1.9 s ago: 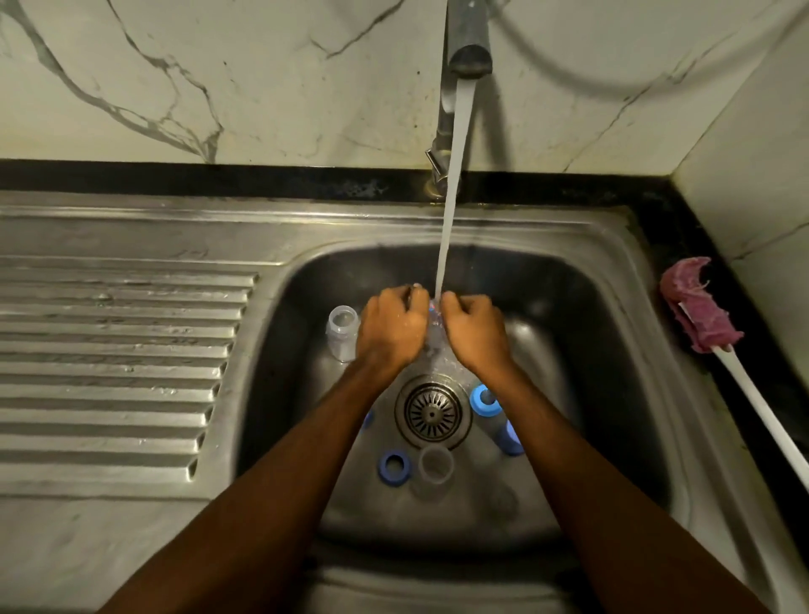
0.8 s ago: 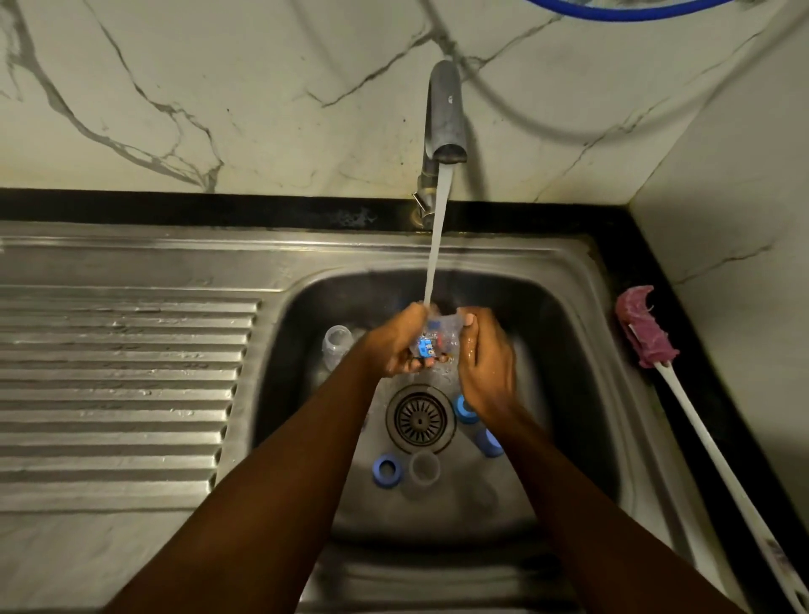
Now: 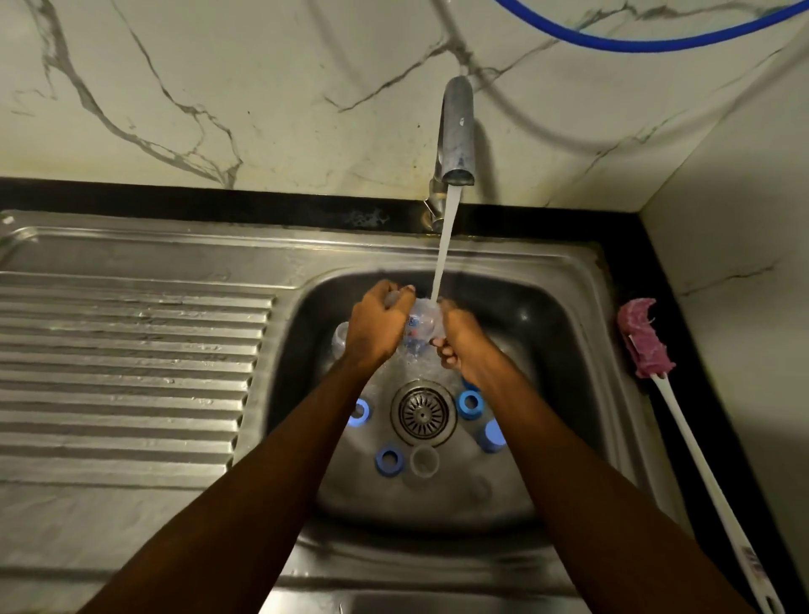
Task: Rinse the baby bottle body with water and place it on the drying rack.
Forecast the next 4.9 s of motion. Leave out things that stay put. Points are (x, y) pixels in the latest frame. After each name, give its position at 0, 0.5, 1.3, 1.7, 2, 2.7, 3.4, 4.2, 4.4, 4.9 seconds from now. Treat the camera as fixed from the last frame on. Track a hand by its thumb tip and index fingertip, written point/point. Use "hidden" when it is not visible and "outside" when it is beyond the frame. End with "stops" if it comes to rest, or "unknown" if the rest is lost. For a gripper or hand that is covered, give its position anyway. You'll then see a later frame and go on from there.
clear baby bottle with colourful print: (420, 320) (439, 333) (402, 329) (356, 314) (275, 247) (261, 247) stops
clear baby bottle body: (341, 341) (341, 341) (341, 341) (341, 341) (341, 341) (341, 341) (347, 341) (438, 340) (439, 339) (443, 345)
left hand: (411, 287)/(409, 295) (426, 321)/(430, 320) (421, 338)/(393, 307) (373, 330)/(345, 289) (296, 256)/(255, 216) (280, 268)/(242, 232) (314, 330)/(299, 311) (436, 326)/(433, 326) (428, 312)/(427, 329) (429, 319)/(426, 337)
right hand: (443, 301)/(425, 321) (457, 311)/(461, 315) (433, 358)/(444, 345) (411, 346)/(402, 328) (368, 306)/(361, 301) (357, 303)/(350, 303) (338, 354)/(344, 321) (462, 324)/(453, 334) (458, 317)/(449, 330) (455, 327)/(449, 342)

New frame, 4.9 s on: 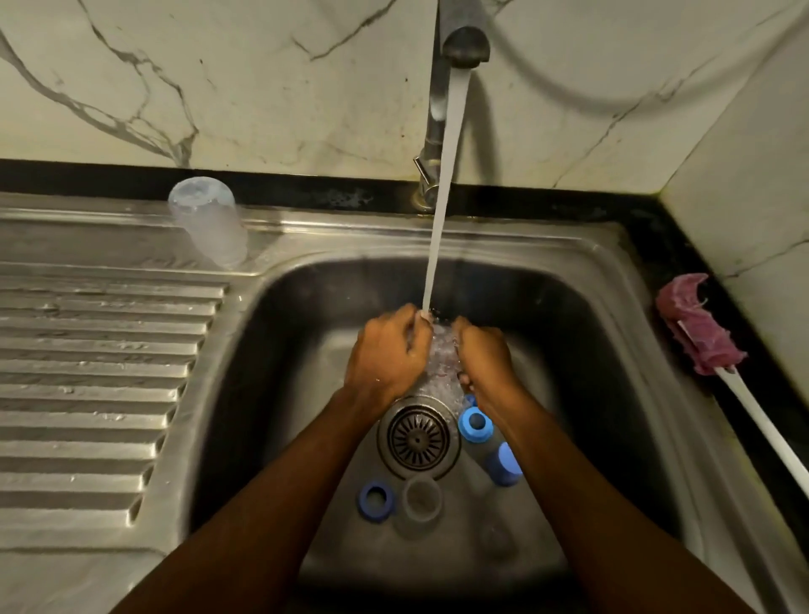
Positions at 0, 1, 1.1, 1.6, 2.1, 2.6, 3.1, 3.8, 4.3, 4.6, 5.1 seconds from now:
clear baby bottle body: (441, 346) (405, 343) (421, 348) (428, 348) (416, 335) (400, 332) (405, 340) (412, 336) (413, 334) (428, 346) (414, 331)
left hand: (424, 312)/(420, 335) (388, 310)/(402, 344) (402, 308)/(399, 342) (403, 311)/(402, 332) (387, 304)/(409, 336) (373, 308)/(390, 335) (378, 309)/(400, 333) (388, 310)/(410, 338) (387, 311)/(408, 332) (402, 305)/(402, 326) (390, 302)/(410, 337)
right hand: (455, 326)/(449, 342) (423, 313)/(420, 335) (435, 328)/(428, 354) (447, 330)/(438, 352) (440, 306)/(439, 311) (408, 317)/(411, 322) (426, 310)/(426, 333) (433, 310)/(430, 317) (432, 306)/(435, 328) (443, 328)/(434, 356) (441, 307)/(441, 325)

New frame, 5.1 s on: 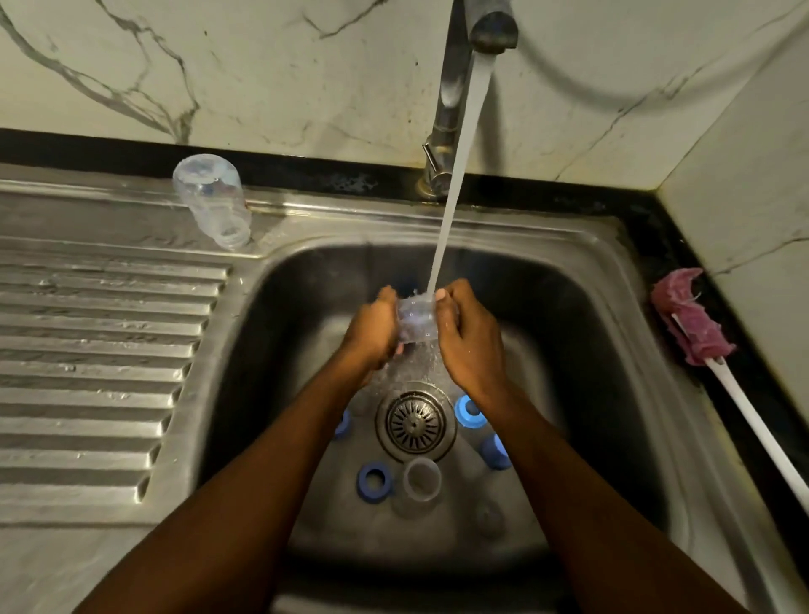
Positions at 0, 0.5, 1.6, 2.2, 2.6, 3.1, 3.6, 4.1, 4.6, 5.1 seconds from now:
clear baby bottle body: (417, 318) (412, 320) (429, 325) (428, 325) (432, 331) (429, 324) (402, 333) (394, 315) (344, 313) (173, 246)
left hand: (393, 289)/(412, 323) (377, 282)/(379, 310) (407, 282)/(400, 300) (413, 294)/(418, 321) (410, 290)/(400, 317) (424, 302)/(441, 329) (378, 315)/(394, 341) (390, 277)/(363, 285) (366, 331)/(331, 266) (194, 268)/(127, 201)
right hand: (444, 295)/(443, 313) (441, 297)/(433, 318) (441, 300)/(431, 327) (452, 295)/(451, 325) (445, 313)/(438, 333) (469, 289)/(455, 305) (429, 304)/(426, 319) (433, 302)/(414, 325) (400, 332)/(378, 323) (316, 289)/(297, 263)

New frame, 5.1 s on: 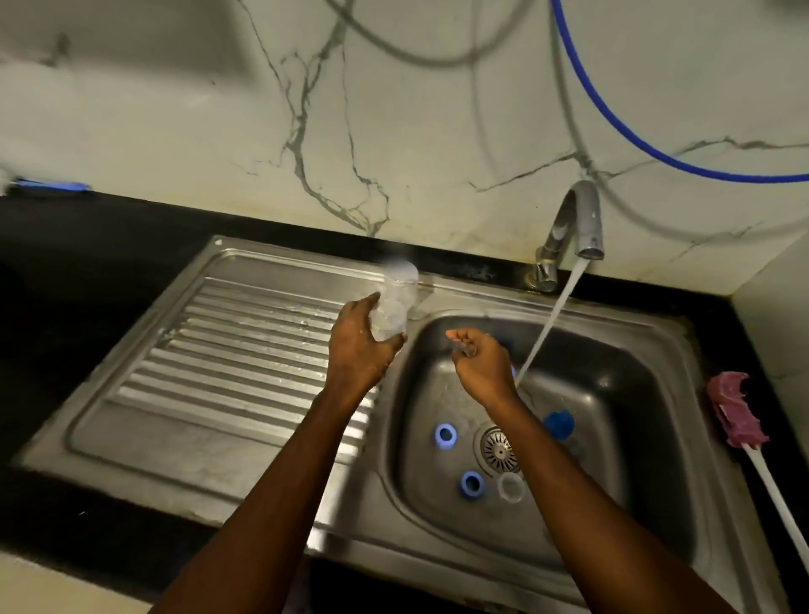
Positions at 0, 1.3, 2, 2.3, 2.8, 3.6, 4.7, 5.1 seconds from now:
clear baby bottle body: (387, 318) (364, 272) stops
clear baby bottle body: (509, 487) (509, 487) (509, 487) (509, 487) (523, 443) (521, 385) (524, 393) (528, 398)
left hand: (407, 337)/(377, 296) (381, 287)/(349, 259) (479, 390)/(476, 374) (497, 421)/(498, 414) (497, 407)/(496, 407) (508, 361)/(519, 385) (512, 363)/(507, 378) (520, 366)/(514, 378)
right hand: (462, 352)/(451, 334) (454, 336)/(447, 333) (519, 402)/(507, 390) (504, 469)/(506, 455) (527, 438)/(527, 430) (543, 361)/(543, 385) (528, 375)/(520, 391) (525, 382)/(518, 397)

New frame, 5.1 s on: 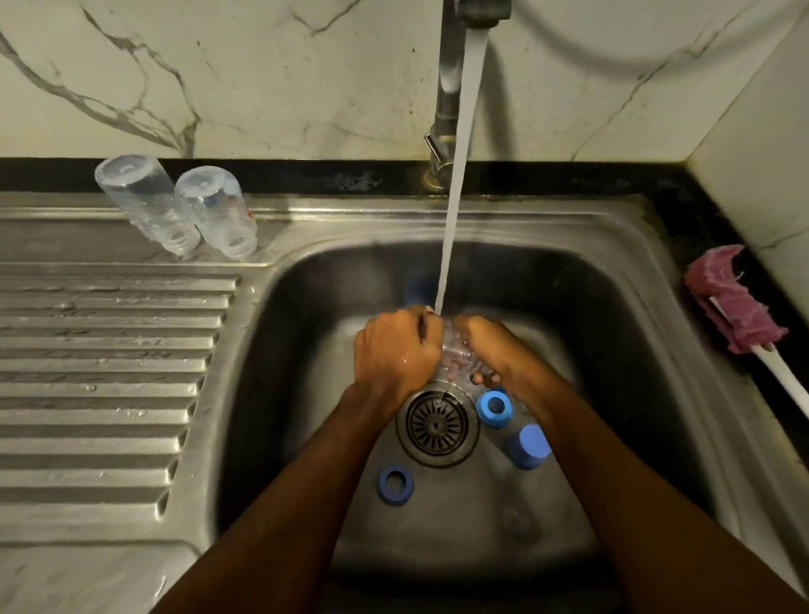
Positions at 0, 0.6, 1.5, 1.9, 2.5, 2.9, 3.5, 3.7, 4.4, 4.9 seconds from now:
clear baby bottle body: (454, 347) (435, 332) (420, 321) (439, 322) (442, 317) (449, 324) (422, 312) (428, 321) (430, 310) (439, 318)
left hand: (431, 303)/(430, 323) (417, 289)/(412, 320) (415, 293)/(435, 325) (410, 289)/(418, 316) (413, 284)/(435, 332) (428, 289)/(418, 315) (384, 281)/(402, 310) (389, 285)/(396, 315) (400, 281)/(427, 317) (411, 286)/(417, 316)
right hand: (448, 327)/(444, 348) (445, 304)/(444, 333) (443, 296)/(440, 300) (461, 293)/(448, 324) (472, 282)/(459, 302) (462, 299)/(454, 333) (454, 283)/(448, 304) (461, 299)/(446, 325) (460, 284)/(459, 289) (461, 285)/(455, 313)

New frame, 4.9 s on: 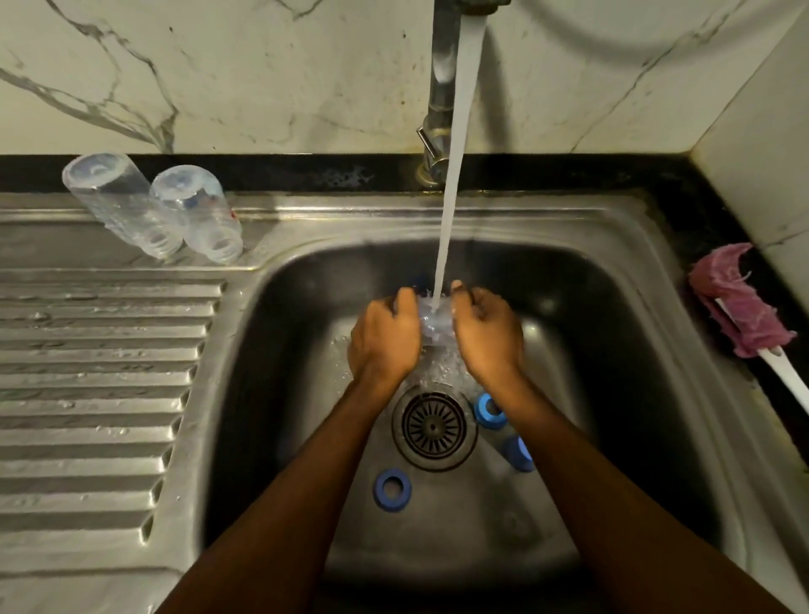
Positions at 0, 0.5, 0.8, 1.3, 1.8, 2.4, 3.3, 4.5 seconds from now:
clear baby bottle body: (435, 320) (447, 326) (415, 335) (426, 325) (430, 330) (433, 332) (436, 341) (7, 234)
left hand: (405, 287)/(413, 318) (430, 300)/(429, 311) (412, 300)/(432, 332) (401, 299)/(406, 326) (411, 300)/(432, 336) (402, 288)/(401, 314) (415, 291)/(410, 314) (42, 221)/outside
right hand: (457, 286)/(452, 315) (473, 291)/(462, 315) (445, 298)/(447, 312) (452, 301)/(446, 320) (465, 289)/(466, 305) (446, 303)/(438, 329) (462, 316)/(442, 352) (263, 281)/(247, 278)

